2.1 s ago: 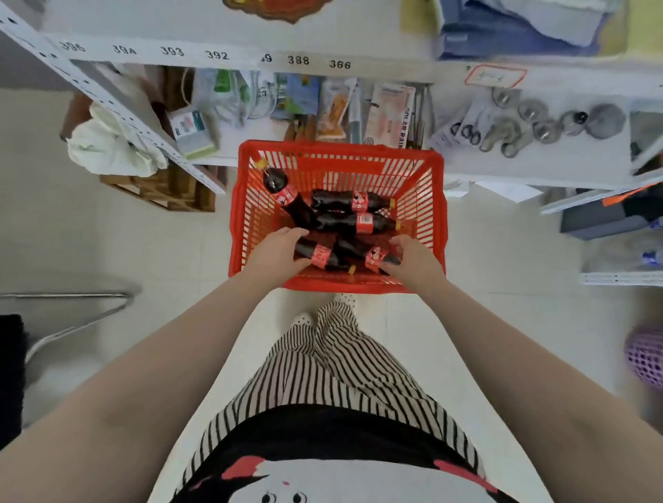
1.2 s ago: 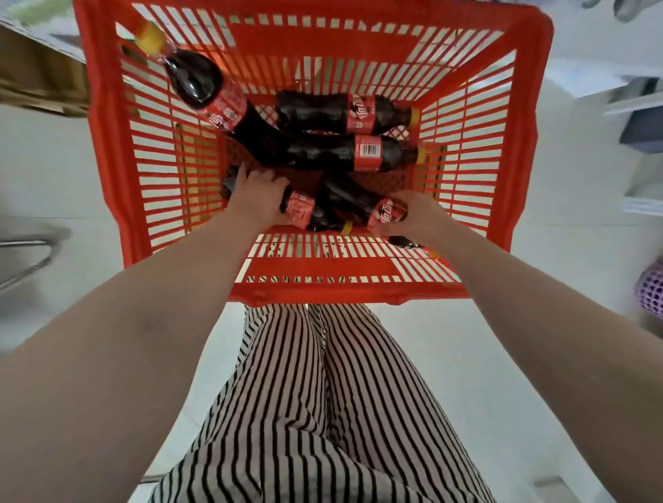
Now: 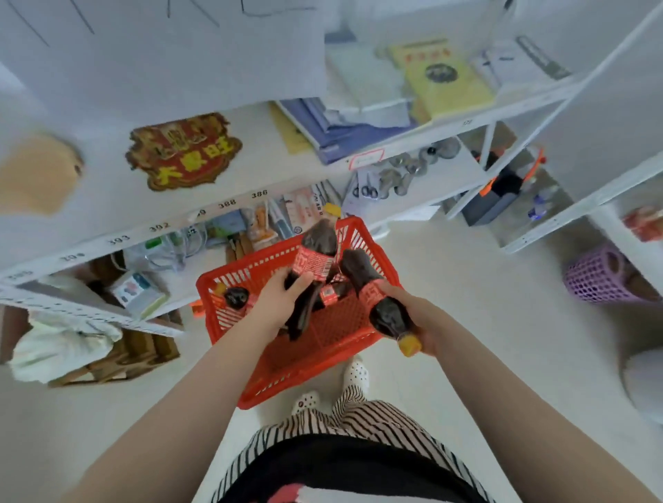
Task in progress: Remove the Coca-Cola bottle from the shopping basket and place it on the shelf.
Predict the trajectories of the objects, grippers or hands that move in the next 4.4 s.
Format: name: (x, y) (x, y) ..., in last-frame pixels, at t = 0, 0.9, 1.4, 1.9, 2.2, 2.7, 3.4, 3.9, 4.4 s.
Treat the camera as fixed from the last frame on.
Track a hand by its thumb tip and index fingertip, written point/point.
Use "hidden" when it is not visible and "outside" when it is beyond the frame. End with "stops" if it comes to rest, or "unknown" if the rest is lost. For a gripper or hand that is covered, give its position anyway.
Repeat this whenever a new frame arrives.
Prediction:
Coca-Cola bottle with yellow cap: (312, 272) outside outside outside outside outside outside outside outside
Coca-Cola bottle with yellow cap: (375, 298) outside outside outside outside outside outside outside outside
left hand: (311, 271)/(305, 281) outside/(650, 368) outside outside outside outside outside outside outside
right hand: (376, 286)/(372, 305) outside outside outside outside outside outside outside outside

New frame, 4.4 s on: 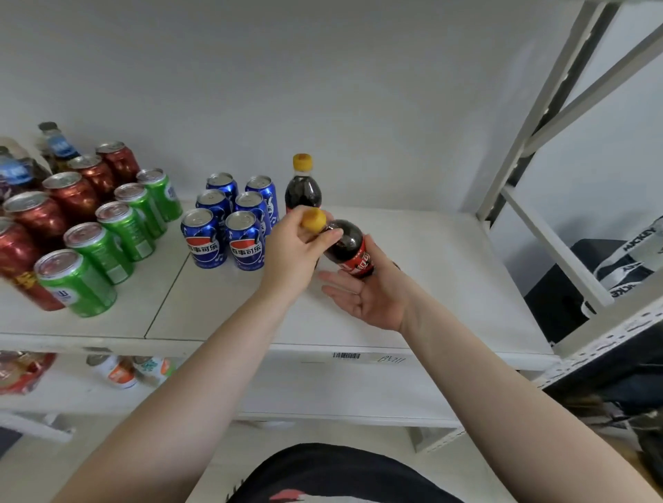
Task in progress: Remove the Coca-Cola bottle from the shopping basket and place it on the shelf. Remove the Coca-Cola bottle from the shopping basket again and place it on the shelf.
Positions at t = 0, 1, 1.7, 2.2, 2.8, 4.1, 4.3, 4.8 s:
Coca-Cola bottle with yellow cap: (304, 199) (303, 213) (294, 210) (306, 204) (306, 192) (302, 187) stops
Coca-Cola bottle with yellow cap: (346, 249) (364, 219) (368, 223) (365, 219) (361, 208) (347, 198) stops
left hand: (339, 232)/(328, 221) (325, 223)/(278, 214) (317, 226)/(279, 200) (315, 218)/(289, 198) (310, 216)/(294, 204) (308, 244)/(291, 226) (288, 266)/(279, 247) outside/(52, 481)
right hand: (363, 235)/(335, 267) (343, 236)/(362, 216) (343, 236)/(362, 219) (340, 230)/(359, 211) (334, 215)/(352, 198) (341, 234)/(360, 222) (321, 264)/(328, 248) (135, 462)/(120, 425)

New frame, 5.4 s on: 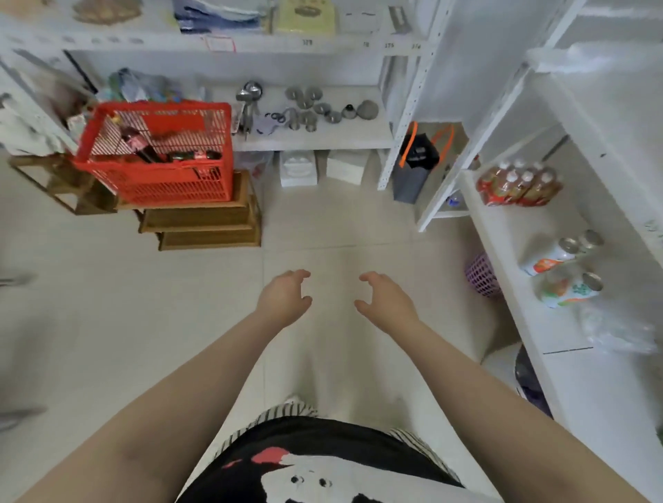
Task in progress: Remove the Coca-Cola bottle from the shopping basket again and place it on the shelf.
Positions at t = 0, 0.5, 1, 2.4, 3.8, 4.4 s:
Coca-Cola bottle with yellow cap: (138, 143) (138, 143) (138, 143) (142, 148) (120, 51) (209, 130)
Coca-Cola bottle with yellow cap: (194, 158) (194, 158) (194, 158) (206, 172) (163, 99) (252, 205)
left hand: (309, 294)/(307, 270) (224, 228)/(216, 214) (146, 170)/(140, 161) (156, 155)/(149, 158) (112, 55)/(129, 69) (199, 137)/(205, 145)
right hand: (357, 299)/(362, 275) (260, 224)/(265, 209) (183, 167)/(189, 156) (188, 156)/(193, 170) (125, 72)/(134, 87) (218, 178)/(230, 180)

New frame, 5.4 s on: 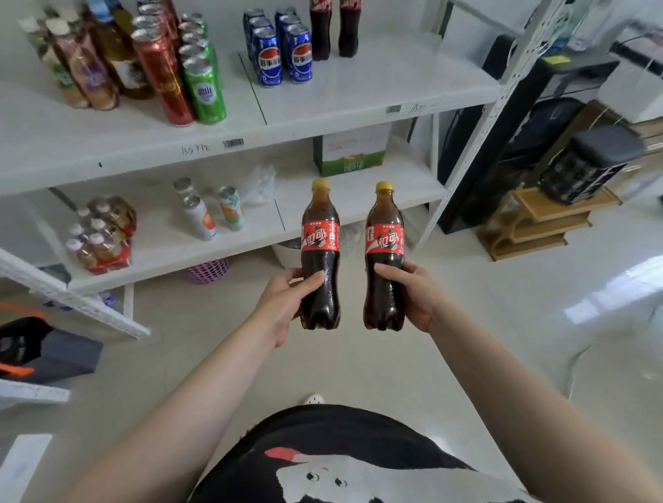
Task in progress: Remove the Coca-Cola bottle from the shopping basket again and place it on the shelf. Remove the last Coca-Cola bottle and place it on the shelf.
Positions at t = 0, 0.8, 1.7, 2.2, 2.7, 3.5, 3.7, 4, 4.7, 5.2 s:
Coca-Cola bottle with yellow cap: (320, 254) (344, 115) (323, 46) (325, 54) (313, 43) (312, 41) (312, 38) (311, 38) (311, 38) hidden
Coca-Cola bottle with yellow cap: (384, 256) (378, 149) (354, 83) (347, 83) (333, 73) (334, 70) (334, 71) (327, 71) (327, 71) hidden
left hand: (325, 274)/(317, 274) (364, 114)/(356, 112) (346, 46)/(336, 27) (357, 58)/(336, 53) (339, 51)/(322, 43) (337, 48)/(317, 41) (341, 49)/(312, 46) (343, 62)/(323, 54) (292, 217)/(265, 221) (256, 465)/(221, 491)
right hand: (373, 271)/(372, 264) (396, 106)/(390, 107) (370, 40)/(371, 24) (369, 53)/(374, 39) (355, 44)/(365, 36) (352, 41)/(360, 34) (354, 44)/(364, 34) (368, 46)/(374, 39) (307, 174)/(288, 161) (257, 378)/(230, 369)

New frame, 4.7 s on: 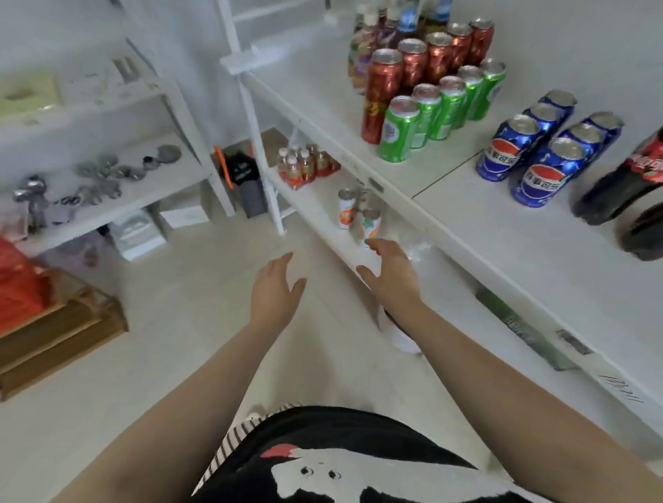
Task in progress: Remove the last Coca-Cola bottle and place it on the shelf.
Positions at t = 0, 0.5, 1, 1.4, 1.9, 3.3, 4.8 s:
left hand: (301, 277)/(288, 254) (77, 342)/(68, 324) outside outside outside outside outside
right hand: (361, 267)/(367, 241) (146, 315)/(158, 291) (10, 304)/(20, 285) outside outside outside/(7, 275) outside

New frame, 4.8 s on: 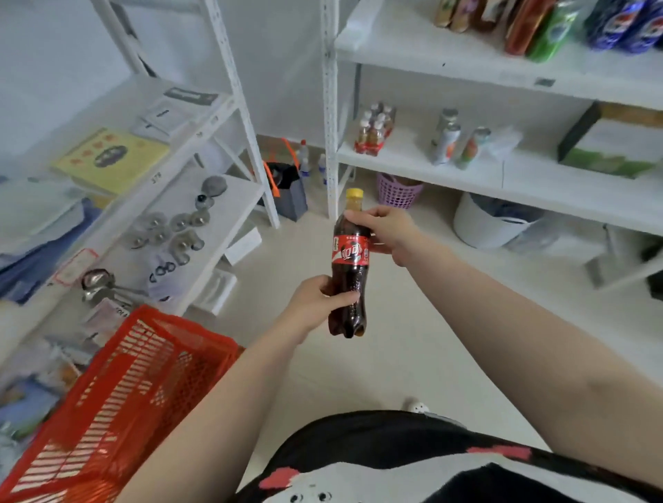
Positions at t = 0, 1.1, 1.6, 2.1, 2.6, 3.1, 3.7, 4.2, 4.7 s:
Coca-Cola bottle with yellow cap: (350, 263) (634, 144) outside outside outside outside outside stops
left hand: (358, 296)/(346, 295) (639, 158)/(627, 159) outside outside outside outside outside outside outside
right hand: (343, 213)/(355, 218) outside outside outside outside outside outside outside outside

